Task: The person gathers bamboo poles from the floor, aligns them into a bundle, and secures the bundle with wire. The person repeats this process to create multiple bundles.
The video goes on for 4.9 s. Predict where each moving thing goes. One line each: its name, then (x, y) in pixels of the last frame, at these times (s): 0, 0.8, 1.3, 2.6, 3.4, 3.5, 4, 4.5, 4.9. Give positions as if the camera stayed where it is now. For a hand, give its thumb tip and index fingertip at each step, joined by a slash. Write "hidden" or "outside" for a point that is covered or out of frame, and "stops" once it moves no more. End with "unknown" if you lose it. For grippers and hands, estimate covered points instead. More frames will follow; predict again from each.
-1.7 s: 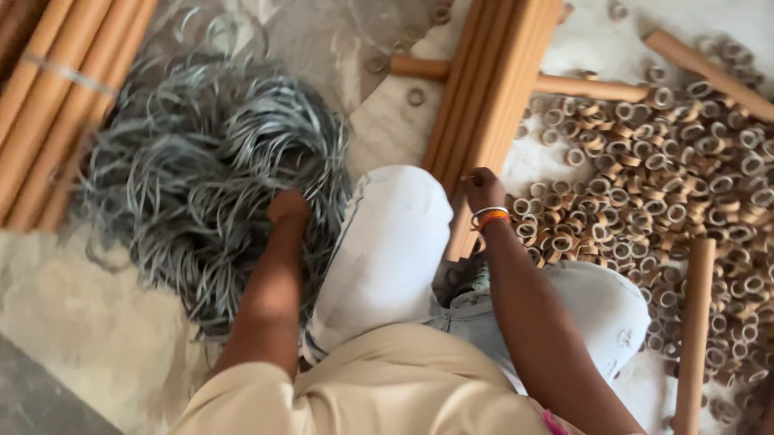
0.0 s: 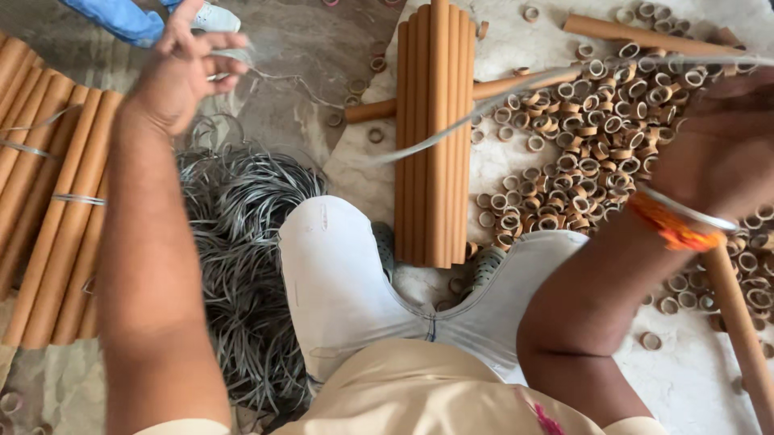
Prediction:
bundle of brown tubes: (434, 135) (434, 135) (434, 135) (444, 141) (452, 137) (458, 130) (504, 108) (486, 165) (479, 154)
grey binding strap: (520, 88) (408, 106) (447, 99) (445, 189) (453, 177) (459, 177) (453, 220) hidden hidden
left hand: (230, 68)/(225, 25) (311, 123)/(317, 136) (436, 110)/(451, 118) (404, 164)/(413, 165) (412, 157)/(426, 157) (412, 148)/(427, 147) (432, 131)/(446, 133) (472, 112)/(490, 111) (465, 114)/(482, 112)
right hand: outside/(773, 63) (528, 74)/(516, 71) (468, 93)/(459, 94) (489, 151)/(479, 156) (486, 147)/(471, 149) (492, 141)/(476, 141) (526, 127)/(510, 124) (521, 148)/(507, 146) (510, 151)/(499, 149)

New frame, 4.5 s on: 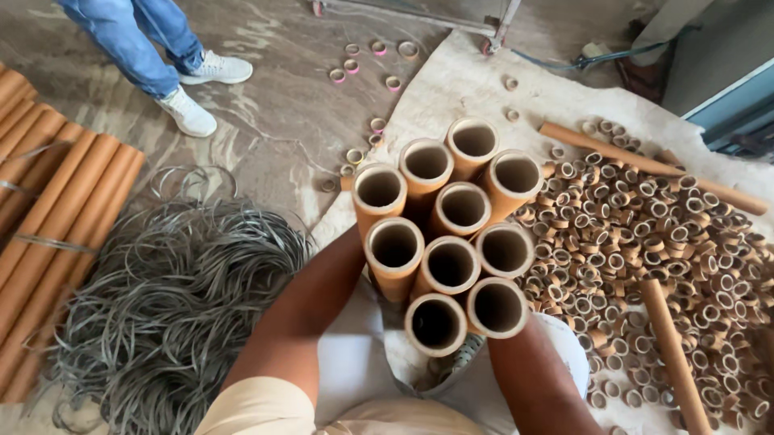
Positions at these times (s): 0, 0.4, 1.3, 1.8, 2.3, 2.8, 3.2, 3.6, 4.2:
bundle of brown tubes: (445, 236) (439, 224) (409, 221) (391, 199) (468, 206) (465, 202) (451, 164) (440, 146) (444, 158)
grey binding strap: hidden hidden hidden hidden (419, 284) (426, 303) (424, 257) (422, 219) (412, 223)
left hand: (433, 189)/(449, 189) (427, 191)/(442, 190) (402, 187)/(410, 185) (337, 235)/(336, 227) (414, 295)/(384, 234) (420, 286)/(401, 228) (409, 243)/(391, 186) (410, 208)/(387, 186) (416, 250)/(414, 256)
right hand: (476, 221)/(463, 218) (466, 224)/(456, 220) (428, 211)/(424, 211) (475, 238)/(474, 222) (447, 299)/(472, 258) (436, 302)/(475, 261) (429, 257)/(466, 220) (422, 222)/(463, 191) (426, 233)/(428, 236)

